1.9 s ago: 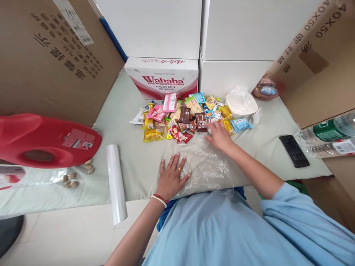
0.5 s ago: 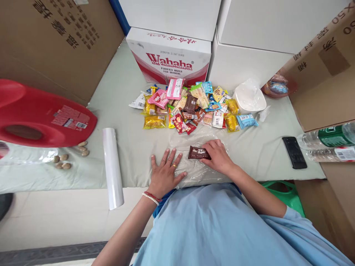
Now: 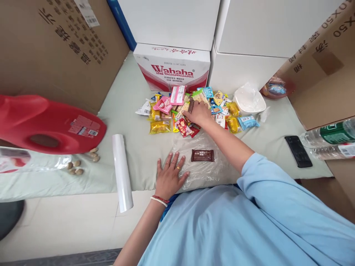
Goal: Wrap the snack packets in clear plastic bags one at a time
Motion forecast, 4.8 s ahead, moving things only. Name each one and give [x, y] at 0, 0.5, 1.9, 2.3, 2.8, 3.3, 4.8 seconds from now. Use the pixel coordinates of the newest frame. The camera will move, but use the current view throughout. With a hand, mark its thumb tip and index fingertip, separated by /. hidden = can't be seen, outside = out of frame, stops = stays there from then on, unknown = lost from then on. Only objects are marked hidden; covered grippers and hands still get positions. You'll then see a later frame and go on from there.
dark brown snack packet: [191, 106] [201, 151] [203, 156] [203, 156] [204, 155] [199, 156] [202, 154]
clear plastic sheet: [204, 167] [204, 167] [201, 160] [198, 150] [200, 150] [197, 155] [202, 153]
left hand: [187, 172]/[185, 157] [187, 171]/[185, 157] [175, 172]/[177, 172] [162, 145]/[160, 142] [199, 156]/[199, 151] [192, 163]/[195, 161] [199, 164]/[203, 156]
right hand: [183, 110]/[195, 103] [206, 157]/[198, 145] [229, 168]/[228, 170] [226, 143]/[224, 139] [203, 137]/[202, 136] [207, 160]/[198, 162] [212, 149]/[210, 149]

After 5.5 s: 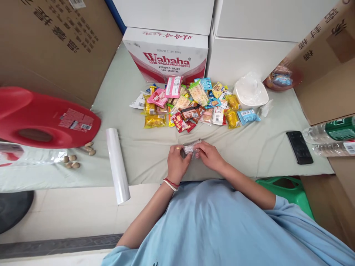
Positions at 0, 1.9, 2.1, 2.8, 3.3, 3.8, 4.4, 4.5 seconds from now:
clear plastic sheet: [266, 108] [266, 108] [265, 113] [263, 113] [222, 144] [208, 153] [187, 164] [186, 165]
left hand: [189, 153]/[186, 148] [173, 159]/[174, 156] [173, 160]/[174, 158] [179, 167]/[182, 164] [202, 160]/[201, 161] [200, 157]/[198, 159] [171, 167]/[170, 169] [171, 167]/[170, 169]

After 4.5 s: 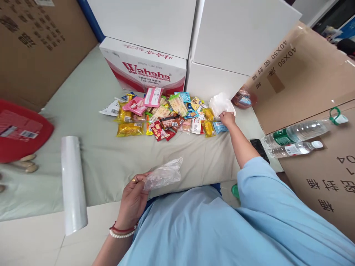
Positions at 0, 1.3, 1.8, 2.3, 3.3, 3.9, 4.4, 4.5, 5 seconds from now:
clear plastic sheet: [165, 174] [180, 159] [177, 159] [173, 166] [179, 167] [181, 163] [177, 150] [181, 147] [183, 148]
left hand: [148, 178]/[145, 181] [175, 167]/[172, 172] [166, 159]/[162, 164] [162, 150]/[159, 156] [173, 156]/[170, 158] [172, 162]/[169, 165] [175, 163]/[175, 166] [178, 165]/[179, 169] [189, 176]/[189, 174]
right hand: [225, 112]/[223, 113] [181, 159]/[181, 160] [189, 158]/[190, 159] [190, 172]/[194, 157] [186, 151]/[186, 151] [194, 137]/[197, 138] [183, 154]/[184, 158] [181, 153]/[183, 158] [184, 151]/[186, 151]

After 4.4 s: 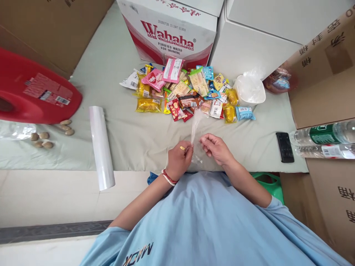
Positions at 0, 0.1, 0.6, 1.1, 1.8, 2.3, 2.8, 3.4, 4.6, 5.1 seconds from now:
clear plastic sheet: [196, 133] [200, 130] [202, 132] [199, 151] [200, 149] [198, 148] [192, 149] [196, 152] [193, 145] [197, 146]
left hand: [192, 146]/[191, 149] [194, 149]/[194, 153] [204, 161]/[205, 159] [197, 135]/[191, 132] [187, 121]/[191, 131] [189, 131]/[188, 130] [185, 126]/[183, 128] [201, 130]/[198, 134] [164, 122]/[161, 117] [176, 158]/[176, 161]
right hand: [201, 138]/[201, 143] [200, 137]/[200, 142] [203, 135]/[204, 136] [204, 145]/[192, 138] [201, 147]/[191, 146] [217, 132]/[214, 127] [206, 134]/[205, 133] [201, 137]/[195, 135] [221, 121]/[223, 124] [221, 121]/[223, 121]

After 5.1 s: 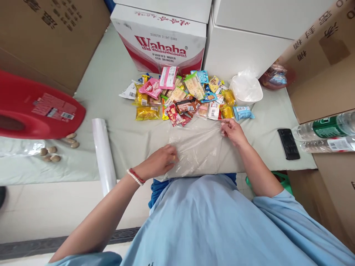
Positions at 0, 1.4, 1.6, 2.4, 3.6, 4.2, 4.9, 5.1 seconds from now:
green-edged cracker packet: [194, 86] hidden [228, 114] [244, 136] [243, 139] [244, 137] [206, 137] [192, 150]
left hand: [177, 162]/[177, 165] [178, 156]/[177, 143] [178, 157]/[178, 143] [179, 156]/[177, 143] [177, 156]/[176, 144] [181, 160]/[176, 143] [177, 167]/[172, 141] unknown

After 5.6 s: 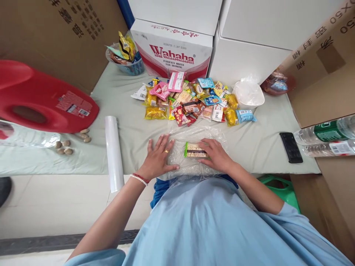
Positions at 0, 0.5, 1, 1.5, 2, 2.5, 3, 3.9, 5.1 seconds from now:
clear plastic sheet: [197, 152] [196, 153] [194, 145] [196, 145] [194, 148] [198, 150] [202, 147] [190, 145] [195, 147]
green-edged cracker packet: [196, 150] [197, 150] [197, 150] [200, 150] [197, 148] [194, 151] [196, 147] [189, 145] [194, 147]
left hand: [176, 164]/[174, 141] [170, 173]/[175, 173] [170, 143]/[168, 145] [192, 154]/[195, 147] [191, 153]/[192, 155] [181, 141]/[176, 137] [192, 149]/[194, 149] [195, 159]/[199, 152] [192, 151]/[189, 148]
right hand: [202, 159]/[198, 145] [220, 168]/[215, 169] [219, 143]/[217, 144] [198, 130]/[198, 125] [202, 156]/[192, 154] [200, 158]/[190, 158] [198, 162]/[193, 160] [195, 143]/[194, 145] [200, 146]/[197, 146]

